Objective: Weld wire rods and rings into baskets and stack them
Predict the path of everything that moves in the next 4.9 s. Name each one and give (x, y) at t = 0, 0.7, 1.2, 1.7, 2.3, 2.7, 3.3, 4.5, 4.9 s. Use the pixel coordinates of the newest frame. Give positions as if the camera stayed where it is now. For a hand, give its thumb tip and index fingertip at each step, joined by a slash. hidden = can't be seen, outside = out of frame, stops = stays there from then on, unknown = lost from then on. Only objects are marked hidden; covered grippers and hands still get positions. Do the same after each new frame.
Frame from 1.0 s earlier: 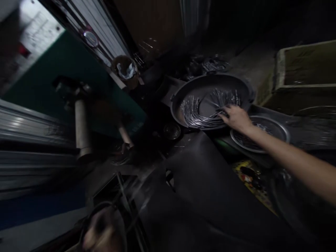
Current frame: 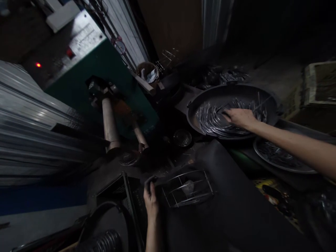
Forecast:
round wire basket frame: (186, 189) (193, 193) (193, 193) (193, 193) (193, 193) (193, 193) (189, 194) (157, 171) (152, 168)
pair of curved handle wires: (220, 120) (215, 113) (230, 100) (187, 123) (173, 141) (173, 151) (169, 156) (149, 146) (144, 155)
left hand: (154, 182)/(156, 179) (212, 150)/(215, 144) (231, 129)/(228, 117) (190, 139)/(197, 138) (178, 152)/(182, 151) (179, 167)/(179, 165) (180, 201)/(156, 179) (156, 174)/(128, 164) (151, 171)/(123, 162)
right hand: (222, 117)/(222, 114) (222, 100)/(222, 98) (236, 59)/(250, 57) (183, 130)/(187, 132) (175, 138)/(176, 141) (172, 156)/(170, 157) (171, 157)/(170, 162) (143, 143)/(144, 144) (134, 145)/(136, 145)

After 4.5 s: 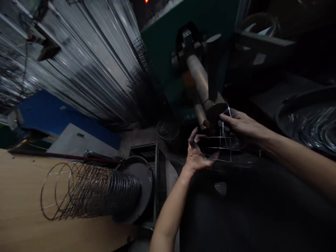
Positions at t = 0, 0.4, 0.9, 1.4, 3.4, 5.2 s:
round wire basket frame: (223, 152) (221, 146) (217, 146) (216, 147) (294, 235) (256, 209)
pair of curved handle wires: (226, 122) (217, 128) (214, 131) (214, 133) (275, 141) (251, 156)
left hand: (224, 154)/(196, 130) (217, 148)/(189, 125) (213, 143)/(187, 121) (210, 143)/(187, 121) (244, 187)/(232, 158) (245, 219)/(242, 190)
right hand: (219, 116)/(219, 117) (209, 113)/(213, 114) (204, 114)/(209, 113) (212, 109)/(216, 112) (321, 155)/(296, 146) (240, 180)/(246, 182)

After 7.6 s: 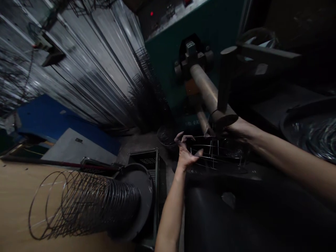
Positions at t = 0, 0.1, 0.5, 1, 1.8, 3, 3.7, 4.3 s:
round wire basket frame: (216, 155) (219, 156) (227, 157) (262, 175) outside outside outside (299, 251)
pair of curved handle wires: (214, 142) (216, 142) (230, 133) (255, 148) (250, 175) (219, 137) (244, 155) (262, 178)
left hand: (203, 150)/(186, 135) (202, 149)/(185, 135) (210, 166)/(200, 139) (252, 164)/(258, 170) (225, 179)/(230, 172) (201, 144)/(206, 138) (233, 173)/(233, 180) (310, 215)/(285, 207)
right hand: (208, 122)/(216, 121) (210, 123)/(217, 122) (233, 108)/(240, 112) (297, 194)/(269, 179) (274, 188)/(253, 173) (248, 144)/(225, 134) (267, 154)/(256, 147) (258, 221)/(249, 211)

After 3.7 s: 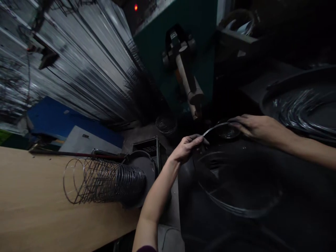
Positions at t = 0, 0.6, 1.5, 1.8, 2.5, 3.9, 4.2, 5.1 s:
round wire basket frame: (237, 181) (243, 178) (246, 188) (257, 214) (240, 191) (243, 192) (240, 189) (236, 187)
pair of curved handle wires: (216, 126) (227, 139) (221, 138) (210, 133) (204, 117) stops
left hand: (204, 136)/(208, 144) (246, 153)/(239, 155) (214, 155)/(217, 154) (197, 143)/(198, 140) (192, 123)/(193, 128) (191, 123)/(192, 122) (191, 124)/(191, 122) (191, 123)/(192, 125)
right hand: (233, 123)/(229, 120) (223, 167)/(221, 165) (236, 134)/(224, 129) (229, 135)/(219, 125) (225, 119)/(214, 115) (219, 118)/(213, 114) (220, 117)/(212, 112) unknown

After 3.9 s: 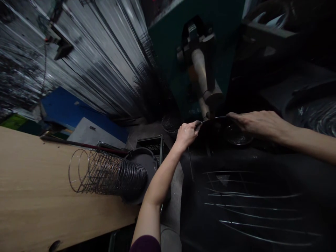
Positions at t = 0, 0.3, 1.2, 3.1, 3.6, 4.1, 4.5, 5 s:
round wire basket frame: (255, 206) (251, 202) (247, 200) (230, 182) (222, 155) (208, 148) (198, 147) (195, 144)
pair of curved handle wires: (215, 118) (215, 118) (217, 117) (271, 122) (254, 122) (236, 127) (220, 129) (215, 127)
left hand: (202, 125)/(202, 124) (201, 125)/(200, 123) (201, 125)/(202, 127) (204, 159)/(206, 163) (197, 138)/(197, 149) (187, 137)/(189, 147) (179, 139)/(183, 149) (177, 136)/(182, 147)

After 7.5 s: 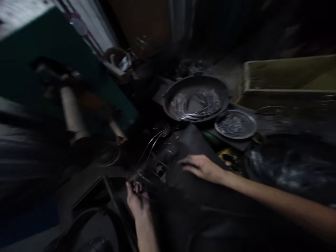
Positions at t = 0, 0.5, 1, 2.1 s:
round wire basket frame: hidden (148, 169) (134, 178) (123, 183)
pair of curved handle wires: hidden (151, 141) (141, 150) (130, 155)

